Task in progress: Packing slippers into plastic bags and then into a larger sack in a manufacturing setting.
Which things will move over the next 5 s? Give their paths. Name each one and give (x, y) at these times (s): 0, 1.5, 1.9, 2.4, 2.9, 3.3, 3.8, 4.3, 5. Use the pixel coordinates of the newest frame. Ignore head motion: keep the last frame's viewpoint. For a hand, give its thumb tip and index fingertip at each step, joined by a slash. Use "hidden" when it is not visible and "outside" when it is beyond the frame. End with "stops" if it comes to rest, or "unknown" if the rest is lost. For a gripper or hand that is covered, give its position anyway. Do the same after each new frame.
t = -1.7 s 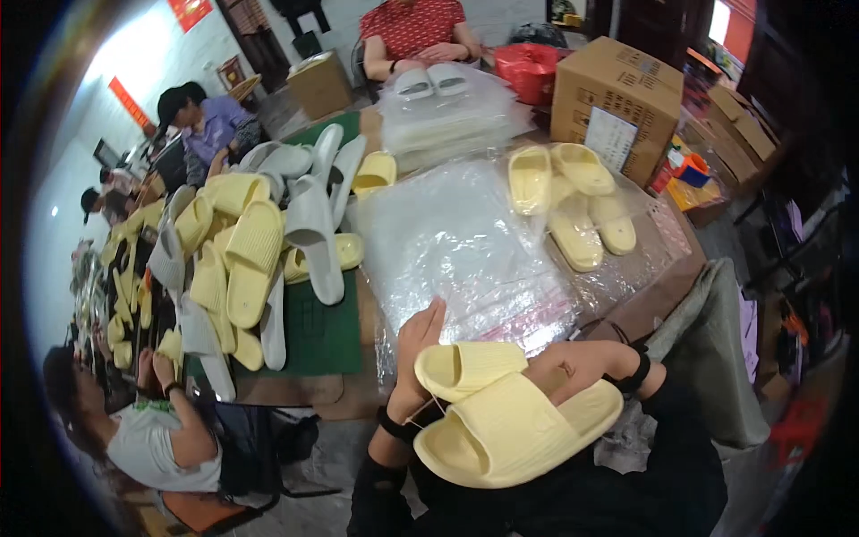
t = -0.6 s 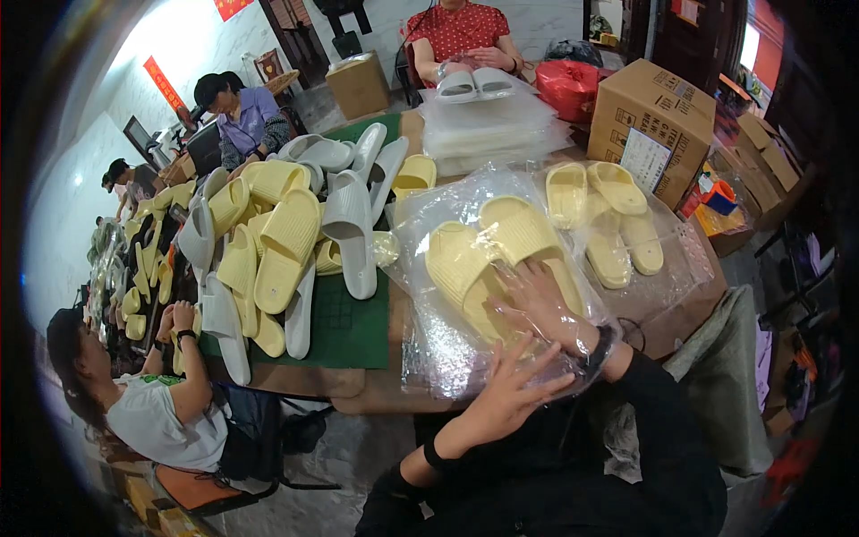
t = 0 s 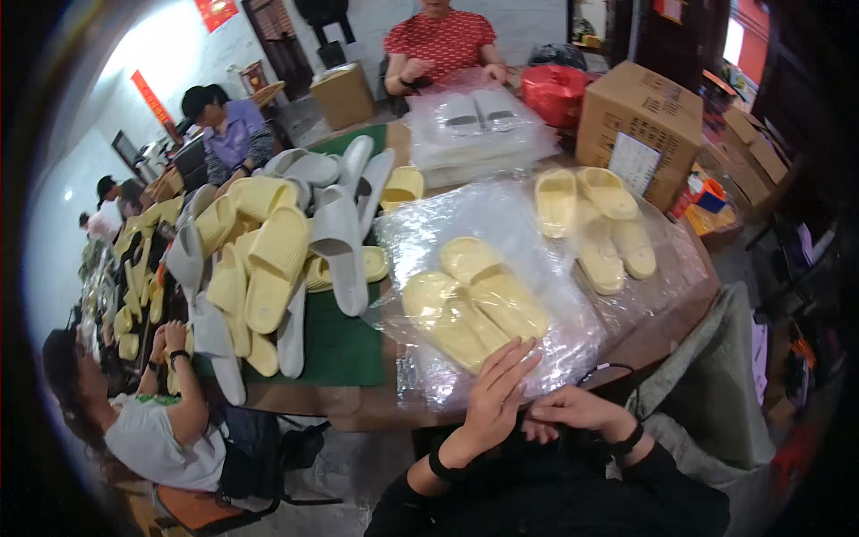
pair of yellow slippers: (472, 303) (621, 199) stops
pair of yellow slippers: (275, 266) (275, 266) (275, 266) (265, 274) (422, 264) (477, 314) (469, 304) (479, 307) (480, 307)
clear plastic bag: (481, 306) (634, 235) (634, 226) stops
left hand: (521, 379)/(537, 354) (397, 312)/(374, 283) (336, 302)/(316, 283) (302, 272)/(292, 261) (468, 307)/(473, 284) (508, 368)/(516, 355) (476, 325)/(442, 283) (499, 329)/(493, 289) (529, 359)/(534, 339)
right hand: (533, 411)/(523, 423) (647, 262)/(630, 246) (635, 219)/(620, 214) (615, 290)/(603, 282) (533, 335)/(533, 309) (558, 322)/(550, 314) (535, 337)/(541, 317) (542, 336)/(553, 313) (552, 340)/(553, 320)

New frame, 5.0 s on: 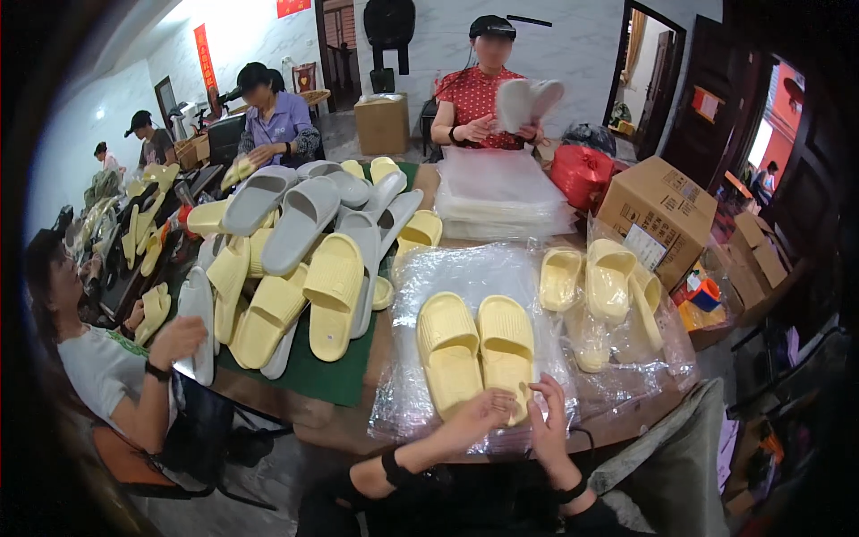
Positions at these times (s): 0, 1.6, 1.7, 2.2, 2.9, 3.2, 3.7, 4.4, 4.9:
pair of yellow slippers: (476, 356) (481, 478) (486, 482) (497, 495) (511, 444) (513, 445) (524, 408) (485, 342) (487, 353)
clear plastic bag: (476, 338) (476, 338) (476, 338) (482, 338) (478, 331) (485, 327) (473, 335) (493, 353) (507, 359)
left hand: (507, 415)/(515, 398) (461, 409)/(464, 390) (460, 403)/(463, 388) (444, 405)/(443, 398) (431, 380)/(436, 373) (436, 378)/(439, 366) (467, 412)/(487, 396) (494, 446)/(477, 403) (492, 415)/(499, 397)
right hand: (532, 401)/(536, 383) (496, 483)/(471, 465) (503, 487)/(476, 472) (522, 499)/(490, 487) (514, 480)/(504, 458) (517, 467)/(503, 449) (519, 437)/(529, 422) (496, 379)/(504, 351) (482, 375)/(498, 345)

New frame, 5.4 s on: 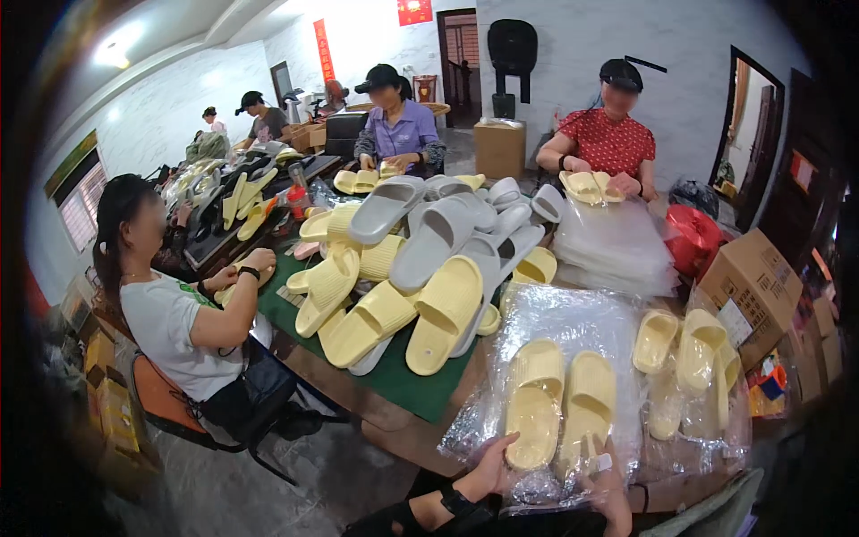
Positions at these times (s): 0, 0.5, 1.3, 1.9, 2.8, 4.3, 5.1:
pair of yellow slippers: (707, 354) (707, 354) (707, 354) (707, 354) (707, 354) (703, 355) outside
pair of yellow slippers: (561, 409) (557, 394) (569, 395) (732, 408) hidden outside hidden
clear plastic bag: (706, 381) (706, 381) (706, 381) (706, 381) (706, 381) (701, 382) outside
clear plastic bag: (564, 416) (560, 404) (579, 410) (726, 435) hidden outside hidden
gray-green woven sack: (718, 513) (718, 513) (718, 513) (718, 513) outside outside outside
left hand: (518, 433)/(533, 436) (525, 447)/(534, 446) (578, 472)/(583, 460) outside/(636, 536) outside outside outside
right hand: (575, 478)/(595, 439) (582, 451)/(600, 427) (624, 472)/(604, 450) (704, 487)/(725, 466) unknown

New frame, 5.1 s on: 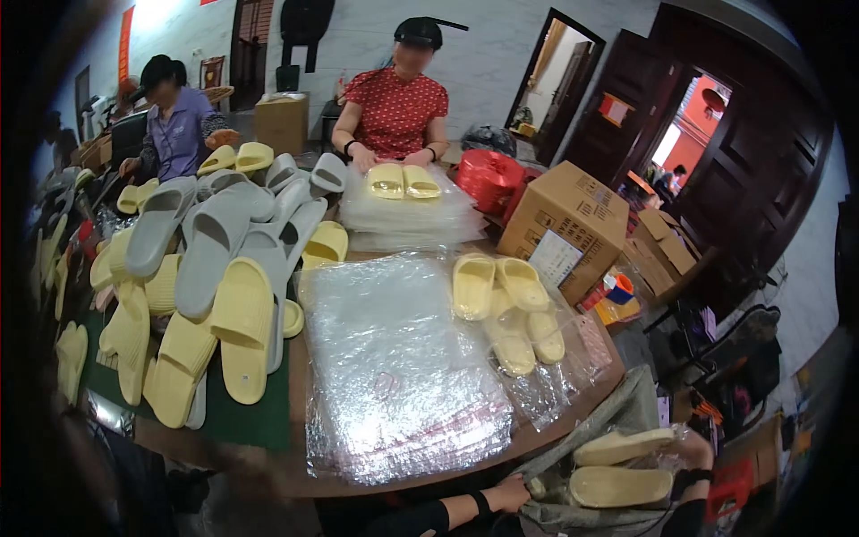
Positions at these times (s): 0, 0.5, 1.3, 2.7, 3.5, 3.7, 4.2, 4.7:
bagged yellow slipper pairs: (510, 309) (510, 309) (521, 311) (643, 377) (593, 483) (571, 481) hidden hidden
gray-green woven sack: (604, 450) (606, 452) (617, 458) (594, 493) (616, 458) (615, 452) (617, 464) (586, 473)
left hand: (514, 506)/(513, 504) (512, 506)/(513, 499) (519, 503)/(527, 485) (515, 499)/(520, 494) (543, 502)/(548, 500) (547, 505)/(551, 503) (578, 514)/(600, 496) unknown
right hand: (656, 438)/(655, 427) (524, 473)/(521, 469) (503, 330)/(505, 299) (704, 376)/(699, 362) (631, 507)/(631, 508) (594, 503)/(597, 501) (573, 489)/(577, 477) (429, 525)/(406, 503)

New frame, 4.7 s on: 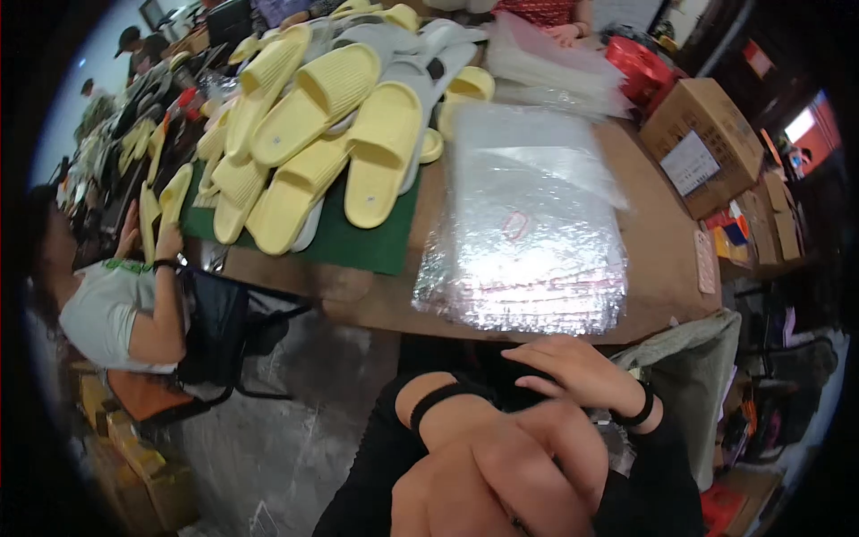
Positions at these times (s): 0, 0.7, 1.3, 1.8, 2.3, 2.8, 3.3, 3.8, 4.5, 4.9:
pair of yellow slippers: (295, 97) (295, 97) (295, 97) (297, 92) (303, 93) (388, 55) (557, 211) (566, 210) (564, 191) (593, 151)
clear plastic bag: (530, 222) (558, 196) (535, 216) (535, 214) (535, 214) (535, 214) (535, 214) (535, 214) (517, 209) (514, 213)
right hand: (525, 384)/(513, 351) (647, 137)/(669, 133) (570, 259)/(565, 252) (535, 305)/(519, 261) (541, 313)/(524, 267) (551, 303)/(530, 255) (575, 337)/(558, 317) (581, 232)/(576, 206) (559, 181)/(559, 166) (576, 193)/(569, 183)

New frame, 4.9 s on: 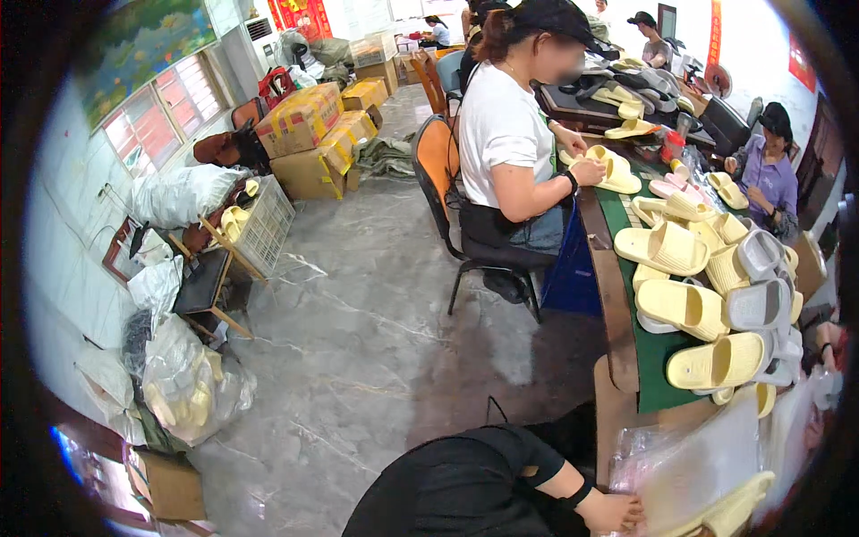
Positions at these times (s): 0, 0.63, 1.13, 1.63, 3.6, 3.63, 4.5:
pair of yellow slippers: (725, 511) (685, 526) (660, 523) outside (690, 506) (689, 507) (698, 500)
clear plastic bag: (685, 473) (690, 477) (692, 472) (691, 486) (672, 511) (675, 512) (688, 505)
left hand: (612, 535)/(628, 529) (623, 531)/(629, 525) (654, 509)/(667, 510) (662, 494)/(694, 497) (647, 502)/(665, 481) (648, 505)/(665, 485) (650, 509)/(665, 500)
right hand: (690, 515)/(695, 507) outside outside (662, 524)/(675, 508) (646, 519)/(677, 522) (644, 522)/(677, 526) outside

